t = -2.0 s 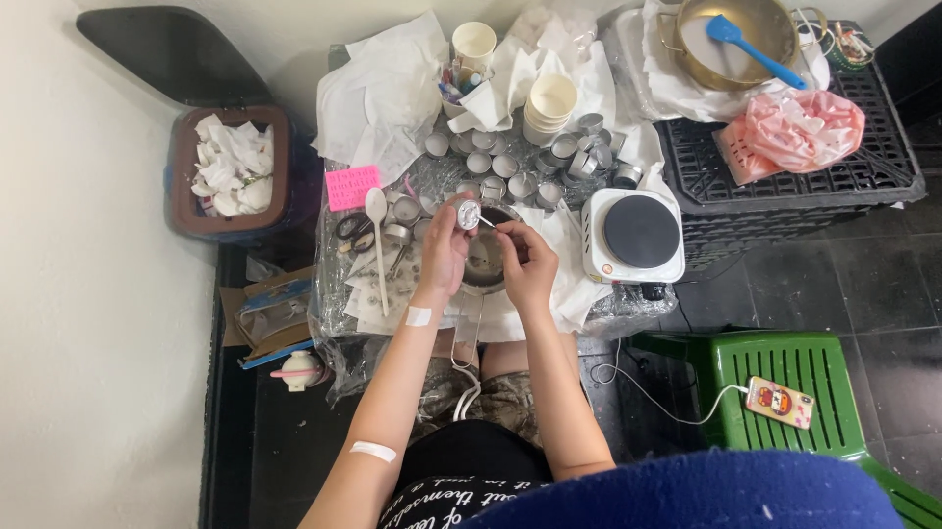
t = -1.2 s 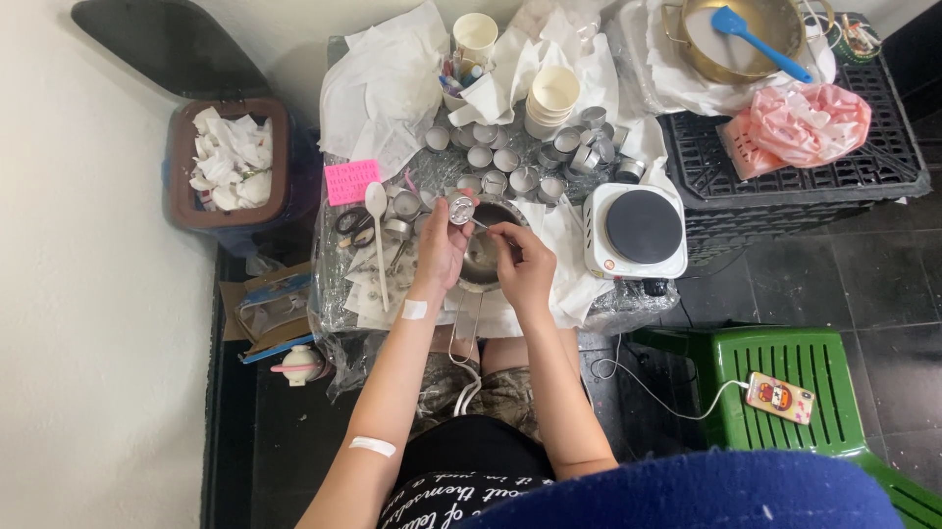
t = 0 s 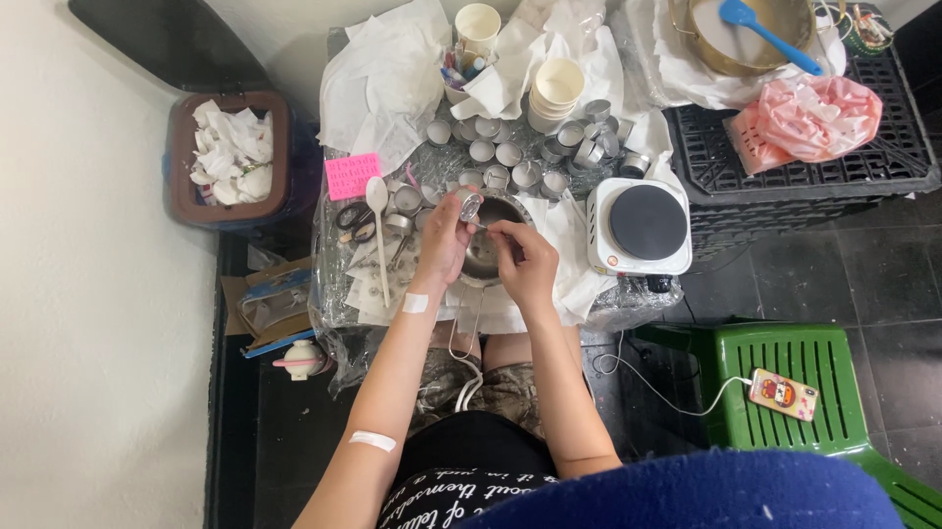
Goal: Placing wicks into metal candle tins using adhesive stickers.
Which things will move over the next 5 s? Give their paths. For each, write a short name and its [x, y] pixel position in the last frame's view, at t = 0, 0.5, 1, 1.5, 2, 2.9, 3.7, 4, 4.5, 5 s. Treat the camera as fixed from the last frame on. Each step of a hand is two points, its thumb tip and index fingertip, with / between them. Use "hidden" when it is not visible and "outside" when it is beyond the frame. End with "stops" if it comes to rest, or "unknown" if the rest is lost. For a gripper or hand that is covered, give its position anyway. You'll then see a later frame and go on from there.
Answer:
left hand: [451, 197]/[472, 189] [474, 209]/[487, 194] [449, 198]/[476, 188] [468, 204]/[487, 190] [462, 198]/[487, 188] [465, 194]/[500, 199] stops

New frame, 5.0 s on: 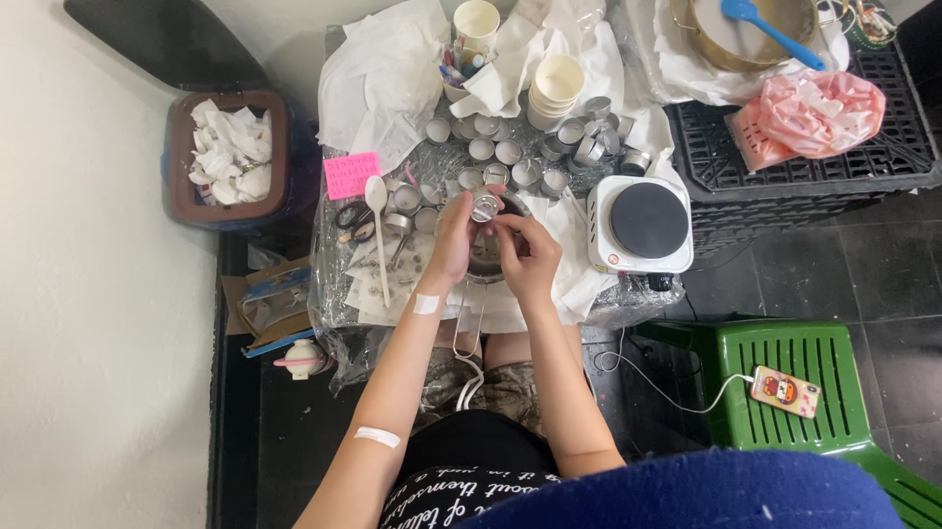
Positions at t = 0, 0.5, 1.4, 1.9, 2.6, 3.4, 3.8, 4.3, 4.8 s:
left hand: [465, 191]/[498, 189] [472, 198]/[483, 168] [456, 194]/[471, 187] [464, 196]/[489, 213] [460, 205]/[484, 220] [461, 209]/[484, 220] [460, 203]/[485, 200] [469, 205]/[492, 188] [469, 211]/[491, 191]

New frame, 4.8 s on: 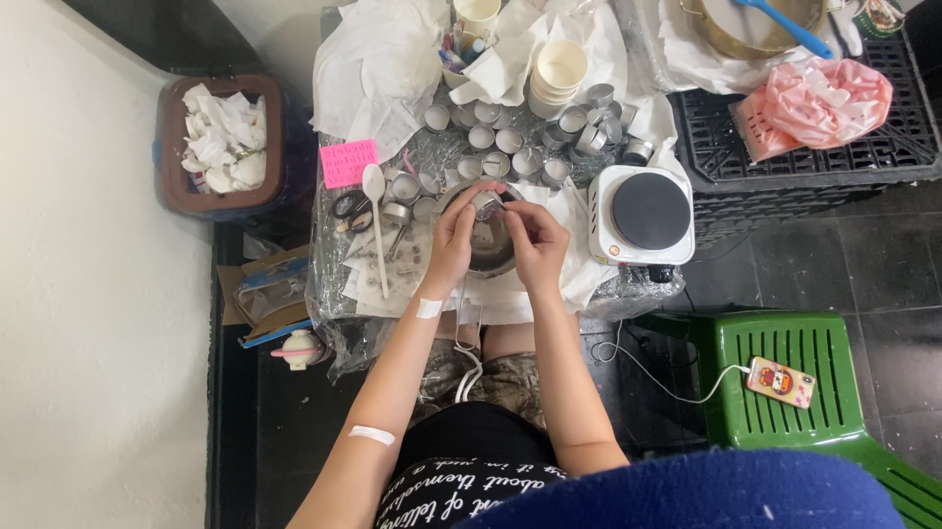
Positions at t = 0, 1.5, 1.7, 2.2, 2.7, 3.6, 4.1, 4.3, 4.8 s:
small round aluminium candle tin: [487, 204] [470, 226] [466, 225] [463, 227] [459, 228] [490, 224] [493, 220] [477, 216] [485, 220]
thin metal stick tool: [499, 207] [509, 226] [510, 230] [519, 232] [513, 222] [517, 227] [523, 224] [507, 218] [506, 226]
left hand: [472, 205]/[495, 185] [496, 215]/[502, 213] [494, 216]/[496, 219] [493, 213]/[492, 233] [451, 207]/[469, 201] [463, 209]/[500, 203] [492, 234]/[491, 199] [488, 236]/[466, 196] [493, 242]/[458, 186]
right hand: [509, 213]/[508, 206] [509, 237]/[512, 229] [511, 245]/[513, 239] [531, 252]/[531, 237] [524, 246]/[519, 223] [506, 236]/[511, 214] [513, 229]/[515, 215] [510, 231]/[508, 214] [516, 234]/[518, 231]

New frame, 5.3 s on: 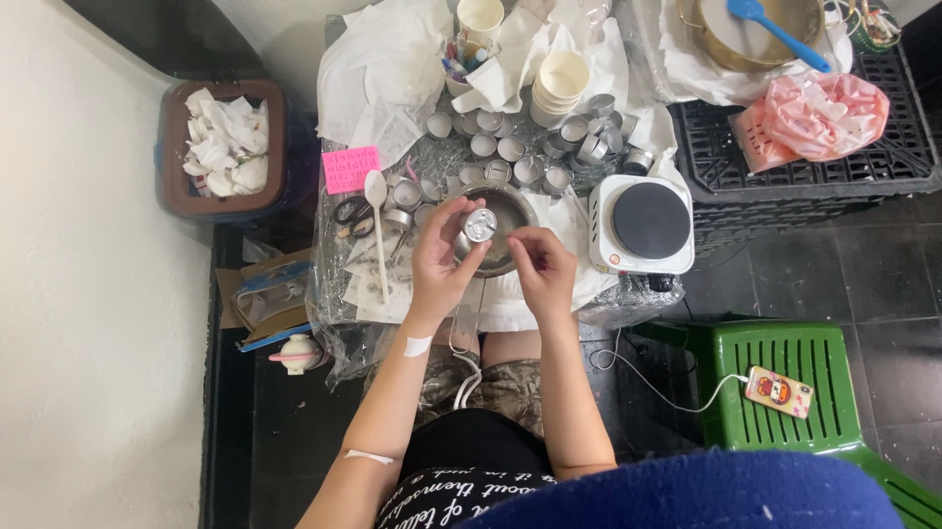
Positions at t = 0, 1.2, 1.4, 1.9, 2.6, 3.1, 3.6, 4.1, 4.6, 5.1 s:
small round aluminium candle tin: [480, 225] [469, 238] [468, 238] [433, 194] [385, 132] stops
thin metal stick tool: [500, 234] [491, 241] [490, 241] [500, 231] [501, 227] [511, 224] [515, 219] [504, 223] [498, 234] [506, 227]
small round aluminium candle tin: [483, 144] [483, 144] [483, 144] [483, 144] [488, 143] [480, 156] [472, 216] [483, 223] [482, 226] [492, 220]
left hand: [486, 244]/[464, 199] [443, 212]/[475, 231] [445, 212]/[477, 230] [422, 185]/[416, 203] [477, 162]/[485, 150] [479, 176]/[473, 160] [473, 237]/[478, 192] [492, 244]/[491, 194] [498, 248]/[497, 196] [490, 225]/[503, 209]
right hand: [512, 241]/[515, 238] [490, 256]/[499, 239] [486, 258]/[497, 240] [496, 242]/[498, 245] [499, 241]/[499, 246] [518, 234]/[506, 238] [527, 240]/[523, 223] [511, 242]/[509, 223] [505, 248]/[500, 232] [510, 239]/[508, 228]

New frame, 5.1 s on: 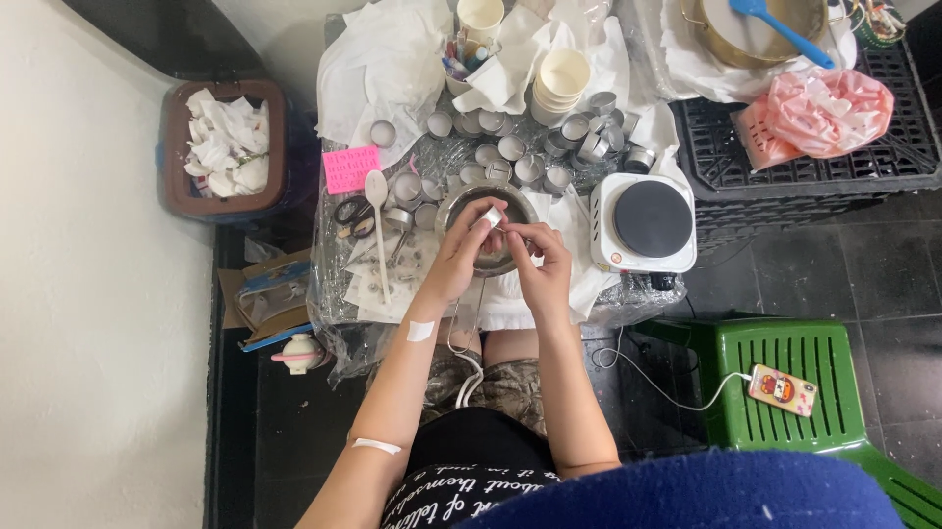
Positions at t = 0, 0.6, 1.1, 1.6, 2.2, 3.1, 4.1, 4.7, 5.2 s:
small round aluminium candle tin: [489, 219] [487, 225] [487, 229] [483, 221] [483, 227] [478, 224] [453, 219] [463, 221] [478, 225]
left hand: [487, 225]/[501, 208] [499, 243]/[501, 204] [500, 243]/[503, 209] [484, 242]/[494, 195] [493, 247]/[500, 206] [482, 246]/[489, 191] [487, 233]/[459, 193] [478, 225]/[476, 202] [487, 241]/[487, 207]

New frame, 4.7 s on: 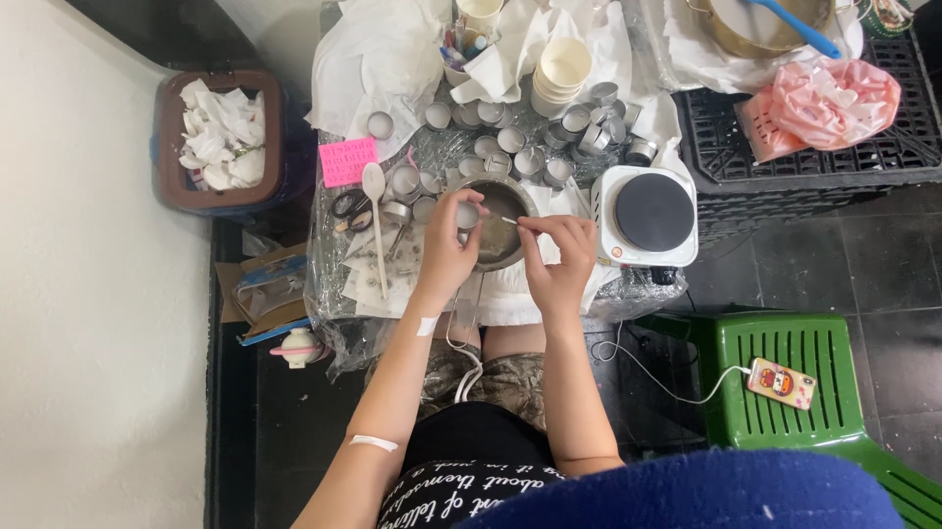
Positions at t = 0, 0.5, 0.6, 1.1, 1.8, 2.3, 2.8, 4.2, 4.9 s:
thin metal stick tool: [511, 220] [505, 225] [504, 226] [504, 235] stops
small round aluminium candle tin: [465, 216] [480, 220] [478, 221] [476, 229] [483, 224] [492, 225] [495, 228] [495, 235] [494, 225]
left hand: [480, 220]/[478, 197] [490, 236]/[489, 202] [490, 236]/[486, 203] [492, 239]/[470, 214] [487, 235]/[490, 204] [493, 234]/[500, 207] [497, 241]/[501, 207] [490, 251]/[506, 214] [494, 247]/[490, 209]
right hand: [521, 228]/[524, 222] [512, 238]/[514, 228] [510, 239]/[514, 228] [511, 244]/[513, 235] stops

